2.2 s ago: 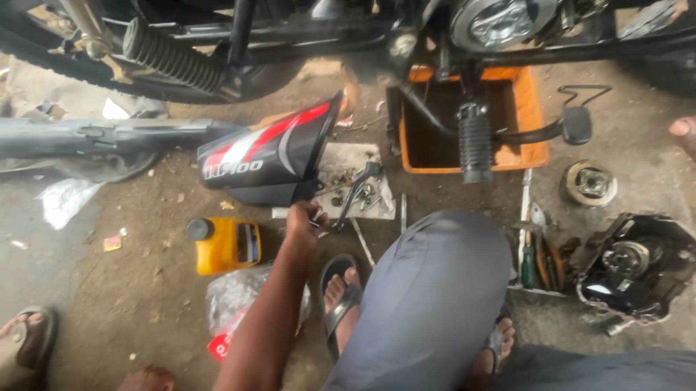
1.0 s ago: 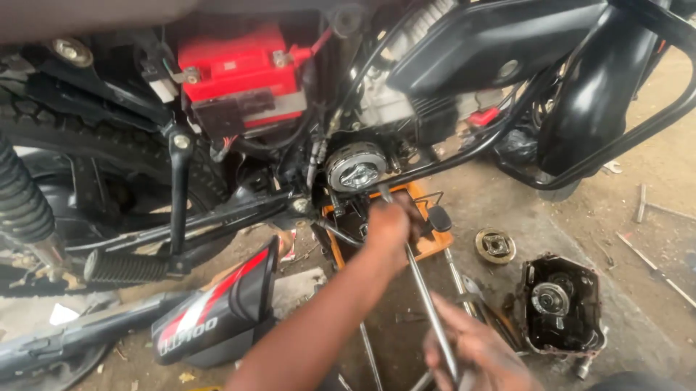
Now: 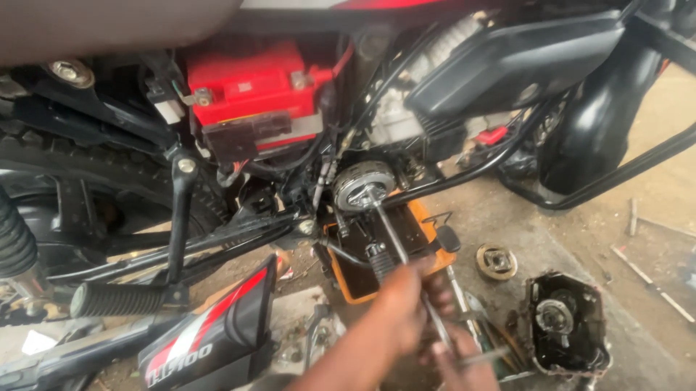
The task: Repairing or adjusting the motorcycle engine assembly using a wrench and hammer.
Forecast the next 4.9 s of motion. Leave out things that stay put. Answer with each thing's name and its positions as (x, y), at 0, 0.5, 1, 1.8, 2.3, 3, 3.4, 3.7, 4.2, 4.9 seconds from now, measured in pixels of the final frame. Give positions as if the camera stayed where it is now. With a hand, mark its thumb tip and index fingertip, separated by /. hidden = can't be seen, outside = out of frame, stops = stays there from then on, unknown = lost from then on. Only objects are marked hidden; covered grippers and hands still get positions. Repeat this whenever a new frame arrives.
T-handle socket wrench: (411, 274) (419, 278) (418, 285) (420, 284) (423, 282) (423, 291) (417, 287) (418, 291) (410, 277) (417, 288)
left hand: (424, 250)/(430, 264) (425, 246)/(429, 256) (401, 219)/(401, 229) (379, 193)/(383, 199) (368, 186)/(374, 196) (370, 185)/(374, 188) (367, 189)/(375, 188) (363, 189)/(368, 190) (361, 187)/(380, 184) (426, 270)/(437, 283)
right hand: (446, 346)/(435, 327) outside/(491, 369) outside (486, 390)/(452, 372) outside outside/(475, 351) outside/(466, 364) outside/(466, 365) (482, 388)/(474, 352) outside/(430, 375)

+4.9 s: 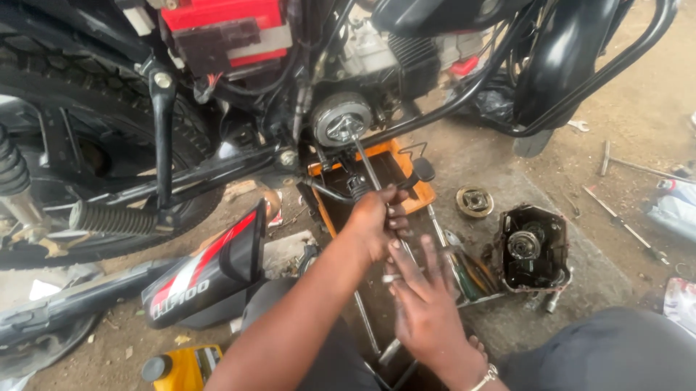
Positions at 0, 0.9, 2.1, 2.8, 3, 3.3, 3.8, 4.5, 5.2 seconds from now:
T-handle socket wrench: (382, 200) (382, 208) (384, 230) (382, 210) (381, 210) (379, 210) stops
left hand: (392, 187)/(402, 198) (368, 157)/(376, 166) (328, 153)/(333, 146) (361, 164)/(364, 167) (361, 162)/(366, 161) (361, 164)/(370, 167) (375, 178)/(369, 192) (353, 160)/(362, 170) (350, 155)/(358, 161)
right hand: (398, 291)/(392, 267) (464, 326)/(446, 313) (422, 288)/(419, 270) (411, 252)/(403, 244) (410, 252)/(402, 244) (404, 249)/(397, 247) (441, 281)/(454, 259) (414, 326)/(415, 318) unknown

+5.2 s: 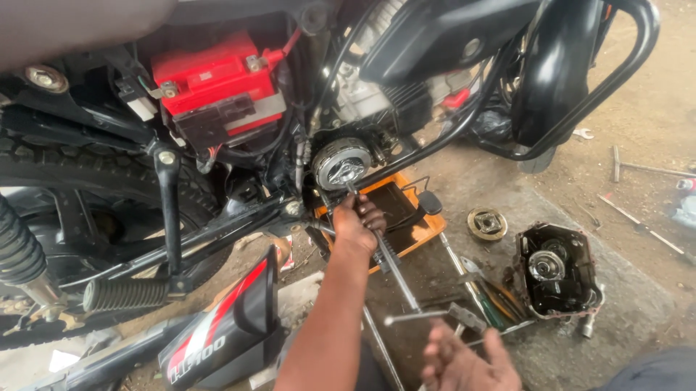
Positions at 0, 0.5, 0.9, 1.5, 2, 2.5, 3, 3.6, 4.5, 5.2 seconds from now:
T-handle socket wrench: (385, 252) (387, 259) (396, 254) (395, 247) (408, 247) (392, 259) (466, 346) (432, 336) (429, 327) (429, 327)
silver clutch lifter plate with bolts: (346, 172) (346, 172) (346, 172) (346, 172) (346, 172) (346, 172) (346, 172) (346, 172) (357, 177) (358, 180)
left hand: (354, 195)/(361, 202) (337, 191)/(361, 192) (329, 184)/(360, 185) (330, 187)/(350, 186) (343, 194)/(349, 188) (352, 195)/(356, 195) (347, 195)/(355, 195) (354, 199)/(359, 202) (347, 173)/(360, 185) (339, 183)/(351, 189)

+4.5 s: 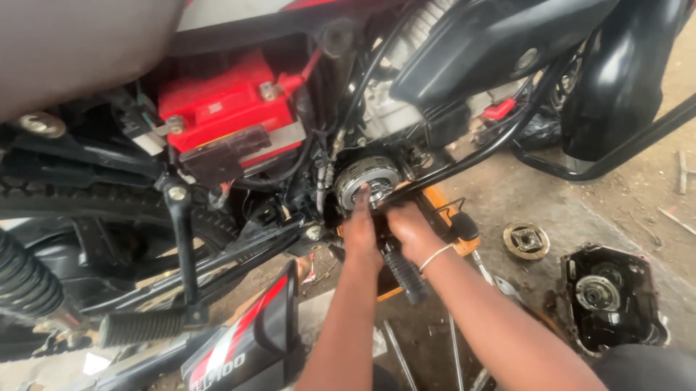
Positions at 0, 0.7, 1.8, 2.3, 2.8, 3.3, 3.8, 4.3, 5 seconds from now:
silver clutch lifter plate with bolts: (376, 192) (377, 194) (373, 199) (368, 201) (369, 222) (324, 357) (287, 383) outside outside
left hand: (365, 187)/(379, 198) (356, 196)/(369, 201) (354, 204)/(362, 204) (365, 202)/(365, 213) (364, 233)/(360, 240) (333, 354)/(331, 355) outside/(293, 390) outside (377, 195)/(366, 211)
right hand: (380, 208)/(373, 209) (376, 206)/(367, 211) (376, 207)/(372, 213) (375, 207)/(376, 208) (378, 227)/(381, 228) (343, 366)/(344, 363) (310, 383)/(311, 376) outside (388, 190)/(403, 185)

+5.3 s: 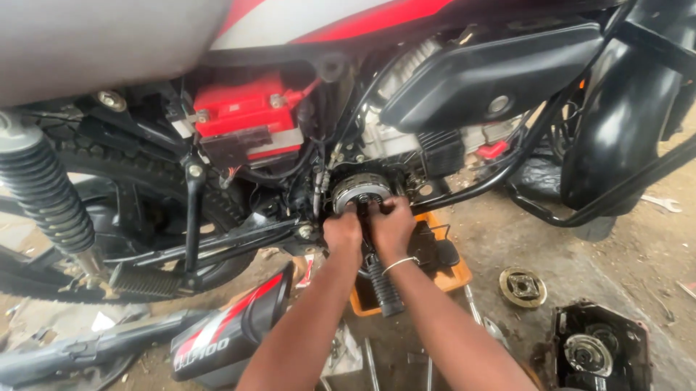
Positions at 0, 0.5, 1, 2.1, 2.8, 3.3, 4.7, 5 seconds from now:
bunch of dark clutch springs: (364, 204) (366, 233) (376, 213) (313, 359) (292, 325) (303, 318) stops
small dark metal ring: hidden hidden hidden hidden hidden hidden (299, 326) (351, 276)
left hand: (353, 203)/(349, 218) (345, 234)/(346, 222) (366, 204)/(377, 210) (307, 384)/(298, 346) (303, 381)/(290, 366) (289, 369)/(281, 363) (285, 332)/(285, 319) (337, 286)/(353, 279)
right hand: (371, 202)/(386, 202) (387, 209)/(386, 207) (366, 193)/(368, 198) (310, 338)/(301, 342) (297, 323)/(285, 318) (305, 359)/(305, 351) (310, 339)/(307, 326) (364, 295)/(352, 272)

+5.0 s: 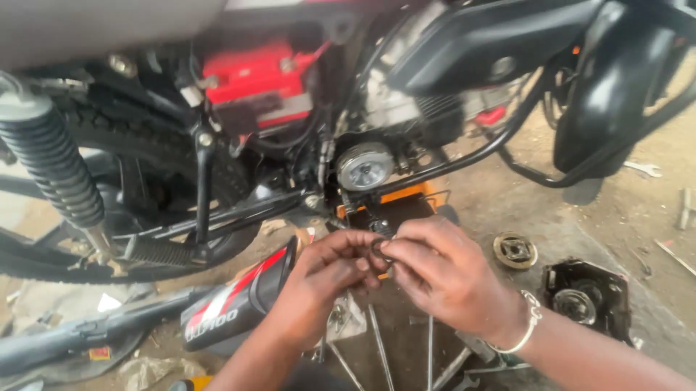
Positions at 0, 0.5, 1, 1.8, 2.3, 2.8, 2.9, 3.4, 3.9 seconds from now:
small dark metal ring: (381, 249) (452, 227) (429, 200) (388, 174) (390, 169) (392, 168) (394, 168) (389, 181) (369, 162)
left hand: (366, 259)/(380, 251) (439, 237)/(444, 234) (420, 213)/(423, 197) (382, 169)/(387, 175) (381, 170)/(386, 167) (381, 170)/(386, 162) (380, 170)/(386, 162) (384, 181)/(386, 171) (373, 170)/(374, 159)
right hand: (395, 267)/(387, 246) (462, 243)/(471, 225) (434, 206)/(433, 199) (395, 183)/(397, 171) (395, 184)/(397, 168) (394, 179)/(398, 150) (394, 180)/(396, 152) (392, 188)/(392, 173) (373, 166)/(368, 155)

